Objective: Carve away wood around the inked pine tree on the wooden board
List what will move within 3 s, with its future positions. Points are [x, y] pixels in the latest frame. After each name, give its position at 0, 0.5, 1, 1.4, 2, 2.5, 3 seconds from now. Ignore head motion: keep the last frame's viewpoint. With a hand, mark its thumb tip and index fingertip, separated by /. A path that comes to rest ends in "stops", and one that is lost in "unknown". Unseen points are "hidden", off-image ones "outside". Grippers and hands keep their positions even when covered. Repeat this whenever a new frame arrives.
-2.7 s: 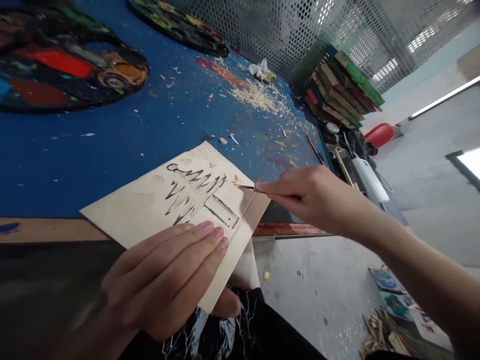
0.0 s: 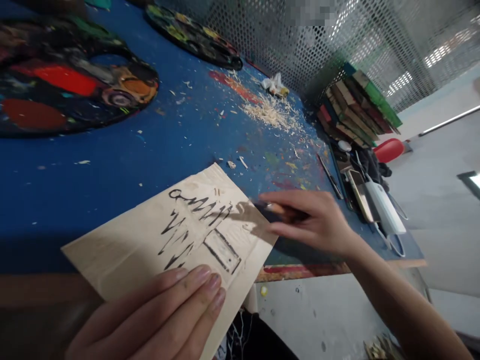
wooden board with inked pine tree: [187, 248] [190, 254] [197, 238] [252, 169] [241, 182] stops
wood-handled carving knife: [277, 209] [243, 218] [235, 206] [275, 150] [269, 164] [263, 174] [260, 166]
left hand: [209, 347]/[217, 304] outside/[219, 304] [188, 295]/[230, 270] [278, 195]/[273, 192] [261, 225]/[276, 202] [251, 232]/[274, 210] [257, 236]/[280, 211]
right hand: [270, 230]/[260, 203] [243, 229]/[240, 220] [243, 210]/[241, 208] [278, 149]/[280, 159] [271, 166]/[262, 165] [270, 173]/[260, 172] [265, 168]/[263, 170]

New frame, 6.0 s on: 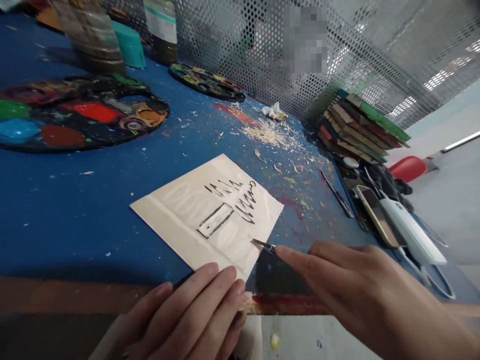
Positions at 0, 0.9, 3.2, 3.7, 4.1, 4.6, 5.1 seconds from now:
wooden board with inked pine tree: [215, 213] [226, 223] hidden hidden hidden [203, 255] [205, 251]
wood-handled carving knife: [276, 251] [315, 225] [299, 258] [293, 255] [289, 249] [283, 246] [287, 251]
right hand: [303, 278]/[279, 265] [314, 238]/[310, 247] [329, 284]/[299, 264] [321, 282]/[292, 258] [310, 276]/[284, 255] [309, 276]/[281, 248] [297, 262]/[273, 253]

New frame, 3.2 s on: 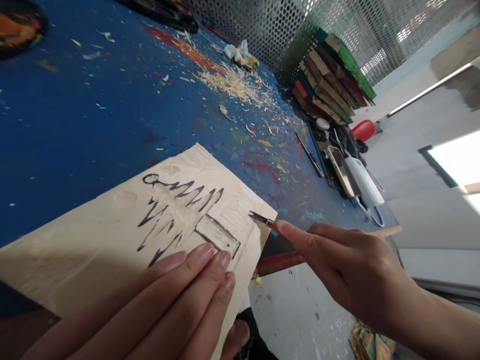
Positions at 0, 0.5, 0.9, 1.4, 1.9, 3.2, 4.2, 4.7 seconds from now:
wooden board with inked pine tree: hidden hidden hidden [155, 248] [157, 242] [157, 251] [159, 258] [156, 255]
wood-handled carving knife: [275, 226] [268, 224] [264, 220] [258, 218] [262, 222] [338, 40] [262, 206] [250, 203]
right hand: [304, 244]/[274, 231] [296, 244]/[268, 227] [286, 242]/[259, 226] [285, 242]/[256, 219] [273, 232]/[247, 226] [307, 106]/[316, 104] [273, 209]/[265, 206] [257, 194]/[270, 198]

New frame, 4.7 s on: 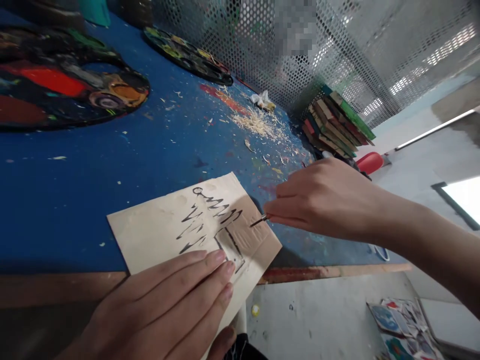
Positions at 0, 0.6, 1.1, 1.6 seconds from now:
wood-handled carving knife: [267, 217] [282, 172] [320, 144] [270, 179]
right hand: [274, 210]/[283, 215] [291, 178]/[290, 161] [306, 145]/[320, 138] [266, 118]/[273, 155]

